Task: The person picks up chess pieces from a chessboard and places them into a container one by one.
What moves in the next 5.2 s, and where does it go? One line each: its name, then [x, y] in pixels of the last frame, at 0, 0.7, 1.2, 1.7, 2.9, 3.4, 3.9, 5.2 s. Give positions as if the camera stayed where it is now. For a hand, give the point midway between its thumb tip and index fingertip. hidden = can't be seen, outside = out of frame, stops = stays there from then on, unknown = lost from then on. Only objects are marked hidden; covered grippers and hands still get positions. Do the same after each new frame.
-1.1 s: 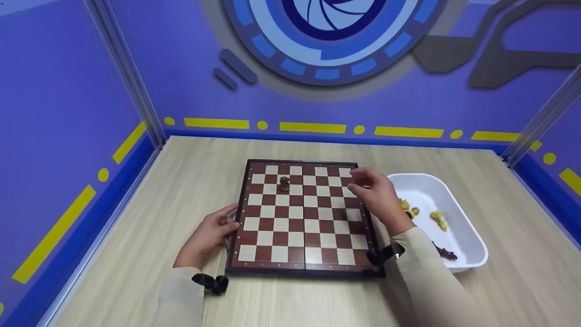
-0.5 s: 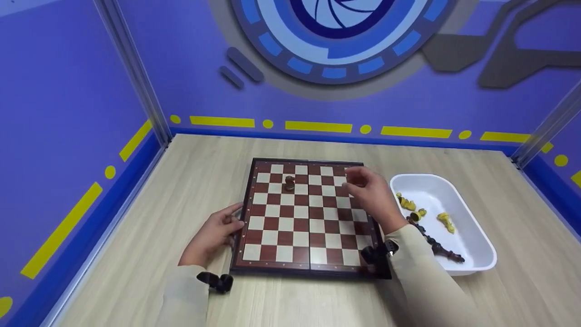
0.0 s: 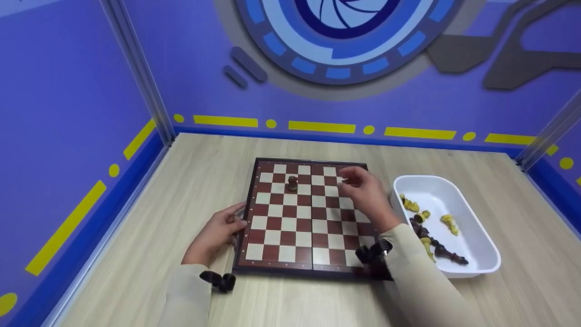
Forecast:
dark brown chess piece: [292, 183] [292, 183] [292, 183] [292, 183] [292, 182] [293, 183] [298, 186] [340, 187]
right hand: [342, 181] [326, 183] [316, 186] [308, 185] [293, 182] [297, 181] [302, 181] [343, 184]

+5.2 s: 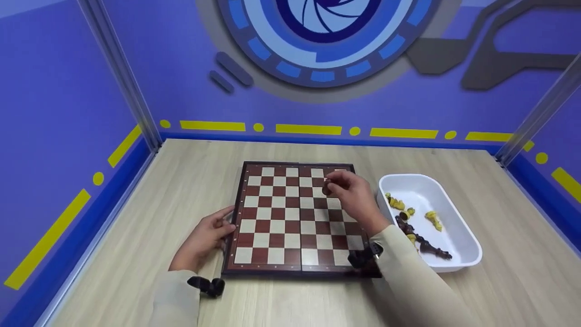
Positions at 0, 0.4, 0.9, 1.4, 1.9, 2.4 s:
dark brown chess piece: [327, 188] [346, 188] [367, 189] [388, 191] [397, 196] [399, 198]
right hand: [330, 185] [350, 185] [372, 185] [392, 187] [400, 193] [401, 196]

